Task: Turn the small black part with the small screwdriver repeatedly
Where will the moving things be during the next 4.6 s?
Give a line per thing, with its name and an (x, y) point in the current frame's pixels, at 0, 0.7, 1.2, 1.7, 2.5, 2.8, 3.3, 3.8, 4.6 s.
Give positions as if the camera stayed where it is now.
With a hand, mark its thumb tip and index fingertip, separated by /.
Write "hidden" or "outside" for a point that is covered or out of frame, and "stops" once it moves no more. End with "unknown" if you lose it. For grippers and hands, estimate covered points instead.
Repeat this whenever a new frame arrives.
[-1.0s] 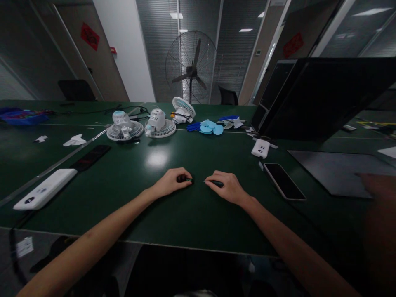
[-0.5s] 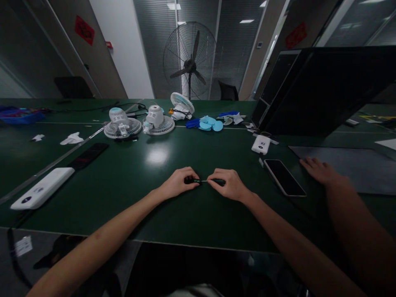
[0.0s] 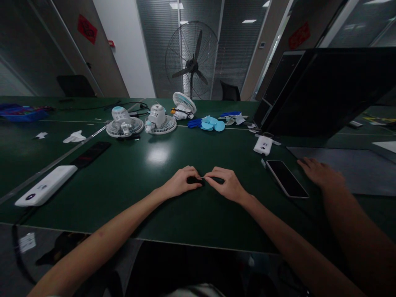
small black round part: (194, 180) (117, 155) (110, 156) stops
left hand: (201, 186)/(202, 182) (121, 159)/(122, 154) (108, 160)/(103, 161) (104, 155)/(102, 153) (114, 156)/(111, 153) (115, 156)/(110, 154) (113, 157)/(108, 156) stops

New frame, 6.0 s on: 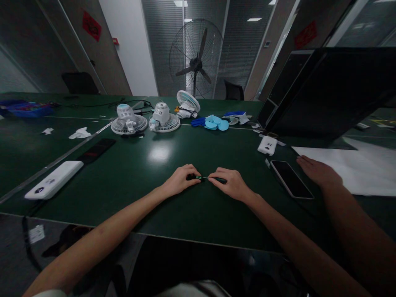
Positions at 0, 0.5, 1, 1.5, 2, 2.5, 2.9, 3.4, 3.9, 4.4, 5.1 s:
small black round part: (194, 177) (194, 180) (130, 151) (129, 152) (129, 152) (129, 152) (129, 152) (130, 152) (130, 151) (130, 152) (195, 173)
left hand: (200, 182)/(202, 179) (196, 182)/(202, 180) (129, 154)/(130, 149) (120, 157)/(118, 157) (117, 150)/(116, 149) unknown
right hand: (210, 181)/(207, 178) (216, 174)/(212, 172) (216, 175)/(212, 173) (216, 175)/(212, 174) (216, 176)/(212, 174) (215, 176)/(212, 174) stops

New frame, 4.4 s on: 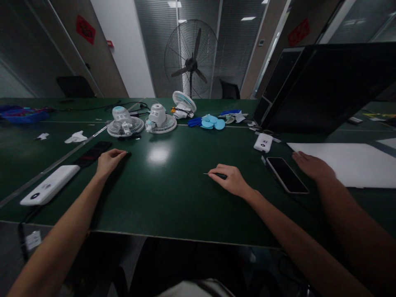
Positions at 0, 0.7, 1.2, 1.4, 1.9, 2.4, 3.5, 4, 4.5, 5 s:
small black round part: (127, 154) (192, 172) (193, 174) (193, 175) (193, 175) (194, 176) (196, 182) (129, 157) (112, 157) (112, 157)
small black-handled screwdriver: (217, 175) (216, 176) (217, 176) (217, 177) (215, 175) (215, 177) (223, 169) stops
left hand: (127, 154)/(125, 154) (199, 174)/(200, 174) (198, 177)/(201, 175) (199, 178)/(201, 175) (199, 179)/(201, 176) (199, 179)/(202, 176) (200, 187)/(204, 183) (135, 160)/(134, 156) (107, 157)/(107, 154) (104, 158)/(104, 157)
right hand: (212, 176)/(209, 174) (211, 178)/(208, 176) (212, 177)/(208, 175) (211, 177)/(207, 176) (209, 175)/(205, 174) (210, 177)/(207, 177) (217, 168)/(212, 166) stops

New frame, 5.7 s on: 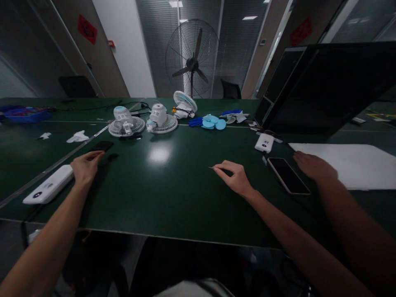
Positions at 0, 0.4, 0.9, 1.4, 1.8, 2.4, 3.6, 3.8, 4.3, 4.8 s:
small black round part: (113, 157) (113, 157) (113, 157) (113, 157) (113, 156) (113, 156) (116, 156) (116, 156) (194, 183) (193, 180)
small black-handled screwdriver: (222, 170) (222, 171) (222, 171) (221, 171) (221, 171) (221, 172) (221, 172) (220, 172) (219, 174) (217, 179)
left hand: (104, 155)/(102, 153) (104, 157)/(101, 154) (104, 157)/(104, 154) (110, 154)/(108, 153) (113, 155)/(110, 154) (113, 156)/(111, 155) (120, 156)/(114, 159) (120, 156)/(118, 156) (196, 184)/(200, 182) (198, 184)/(200, 180)
right hand: (216, 170)/(212, 169) (216, 170)/(212, 169) (216, 171)/(212, 169) (215, 171)/(211, 169) (215, 171)/(211, 169) (215, 172)/(211, 170) (215, 172)/(211, 171) (214, 172)/(211, 172) (213, 175)/(209, 175) (211, 180)/(208, 180)

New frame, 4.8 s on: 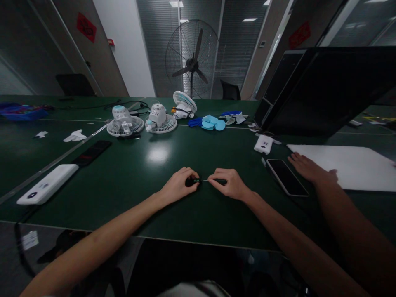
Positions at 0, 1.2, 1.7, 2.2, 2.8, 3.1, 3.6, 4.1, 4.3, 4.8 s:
small black round part: (192, 181) (185, 185) (120, 154) stops
left hand: (198, 185)/(199, 181) (186, 185)/(191, 183) (120, 158)/(120, 153) (111, 159)/(111, 159) (107, 158)/(108, 156) (107, 155)/(107, 153) (109, 157)/(109, 154) (108, 159)/(111, 156) (108, 159)/(109, 157) (105, 160)/(106, 161)

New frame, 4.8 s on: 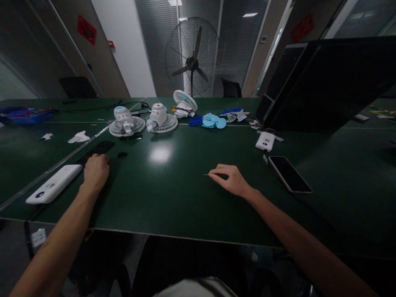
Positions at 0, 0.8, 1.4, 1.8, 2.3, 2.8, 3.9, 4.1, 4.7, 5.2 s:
small black round part: (122, 154) (122, 154) (122, 153) (123, 154) (122, 154) hidden (193, 177) stops
left hand: (108, 160)/(109, 160) (121, 155)/(120, 152) stops

